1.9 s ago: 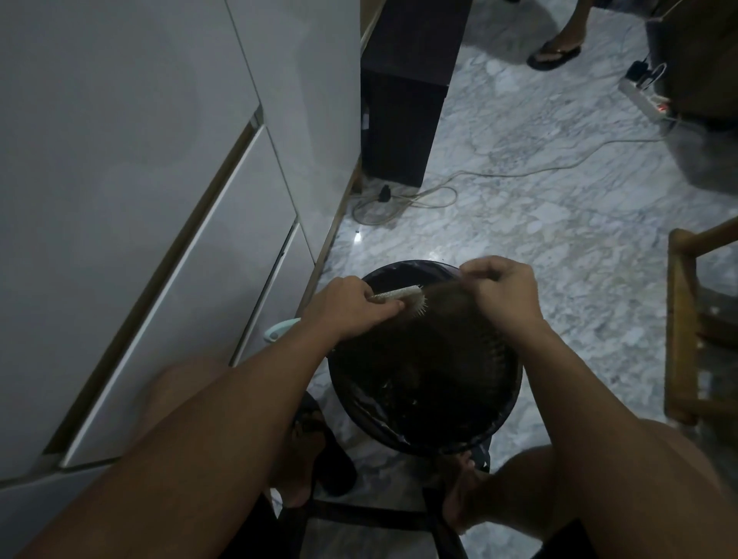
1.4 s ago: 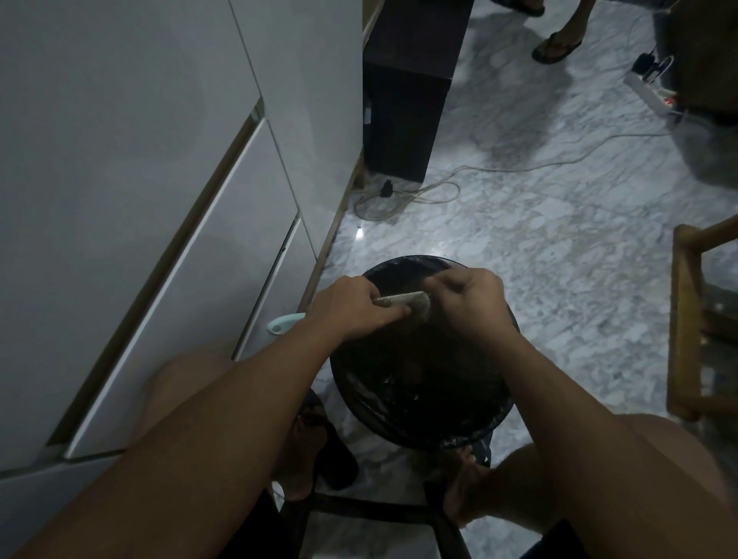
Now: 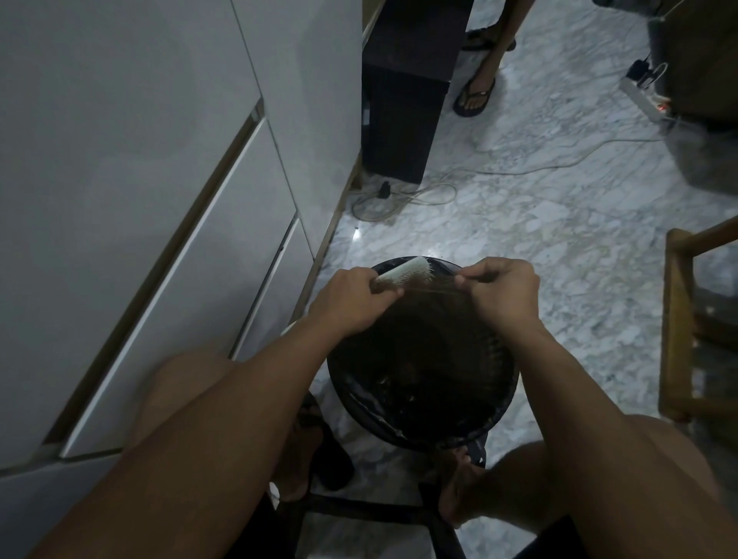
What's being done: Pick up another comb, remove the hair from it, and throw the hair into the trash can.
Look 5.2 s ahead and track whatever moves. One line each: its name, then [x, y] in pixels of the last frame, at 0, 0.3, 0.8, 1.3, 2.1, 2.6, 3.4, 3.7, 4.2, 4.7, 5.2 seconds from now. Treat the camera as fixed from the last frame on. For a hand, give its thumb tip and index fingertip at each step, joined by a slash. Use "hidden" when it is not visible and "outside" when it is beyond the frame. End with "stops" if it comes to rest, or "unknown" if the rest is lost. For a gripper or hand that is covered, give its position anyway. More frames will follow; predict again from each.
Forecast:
pale mint green comb: [378, 282] [379, 282] [384, 291] [380, 285] [384, 286] [386, 286] [378, 284] [384, 292] [388, 301] [386, 309] [392, 306]
clump of brown hair: [424, 286] [423, 284] [415, 290] [409, 286] [403, 291] [404, 291] [392, 279] [403, 287] [413, 290] [403, 304] [409, 296]
left hand: [402, 285]/[378, 296] [400, 285]/[382, 307] [403, 304]/[392, 309] [396, 290]/[388, 303] [390, 300]/[392, 307] [381, 306]/[393, 304] [376, 305]/[390, 284] [388, 307]/[398, 296] [384, 324]/[404, 296] [382, 329]/[396, 314] [385, 325]/[402, 311]
right hand: [457, 275]/[457, 273] [467, 277]/[461, 277] [422, 293]/[426, 286] [433, 296]/[447, 282] [429, 314]/[434, 288] [444, 297]/[449, 275] [436, 285]/[439, 279] [407, 308]/[425, 288] [443, 292]/[434, 275] [454, 273]/[453, 273] [406, 309]/[403, 279]

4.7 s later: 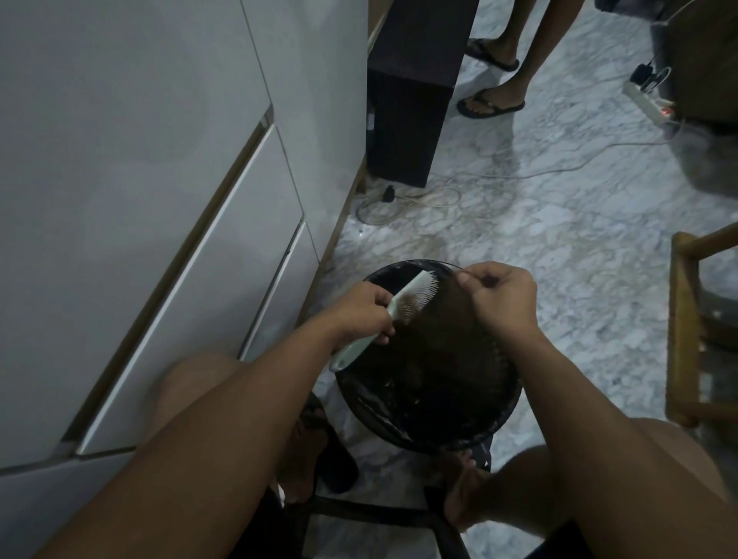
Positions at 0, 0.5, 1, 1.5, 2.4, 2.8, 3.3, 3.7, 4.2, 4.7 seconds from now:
pale mint green comb: [392, 311] [398, 308] [399, 310] [398, 310] [399, 300] [394, 289] [400, 296] [409, 303] [398, 310] [400, 316]
clump of brown hair: [409, 307] [415, 298] [424, 298] [454, 291] [439, 296] hidden hidden hidden hidden hidden
left hand: [388, 331]/[402, 316] [391, 327]/[408, 314] [397, 326]/[410, 311] [395, 324]/[408, 311] [398, 311]/[405, 296] [394, 299]/[397, 279] [399, 306]/[399, 286] [411, 318]/[417, 296] [399, 324]/[411, 295] [399, 328]/[410, 307]
right hand: [460, 276]/[458, 276] [412, 311]/[409, 282] [423, 297]/[422, 275] [460, 274]/[458, 275] [432, 295]/[434, 287] [441, 299]/[436, 313] [463, 301]/[460, 281] [418, 294]/[463, 253] [450, 295]/[451, 294] [473, 289]/[463, 281]

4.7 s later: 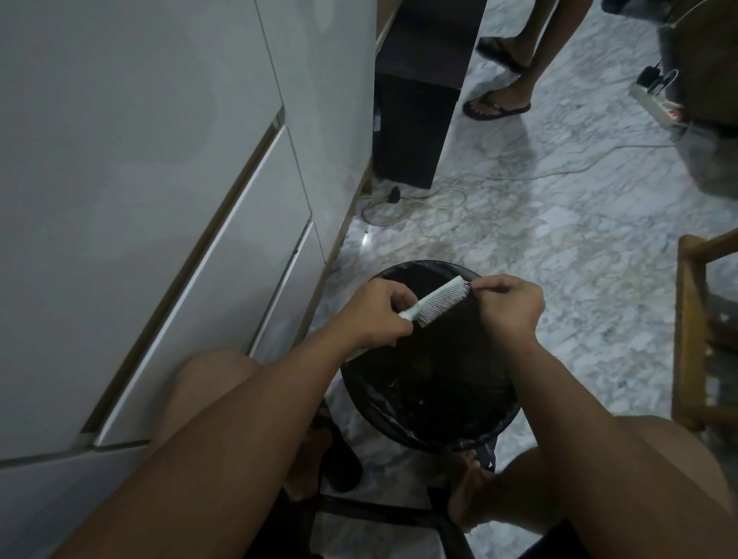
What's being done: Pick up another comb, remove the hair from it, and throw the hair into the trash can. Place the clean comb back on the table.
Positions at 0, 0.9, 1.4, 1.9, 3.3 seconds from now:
pale mint green comb: [407, 316] [408, 240] outside hidden outside
left hand: [406, 328]/[417, 307] [384, 234]/[343, 204] [320, 32]/outside unknown
right hand: [479, 289]/[470, 282] [442, 295]/[439, 267] [514, 46]/outside unknown

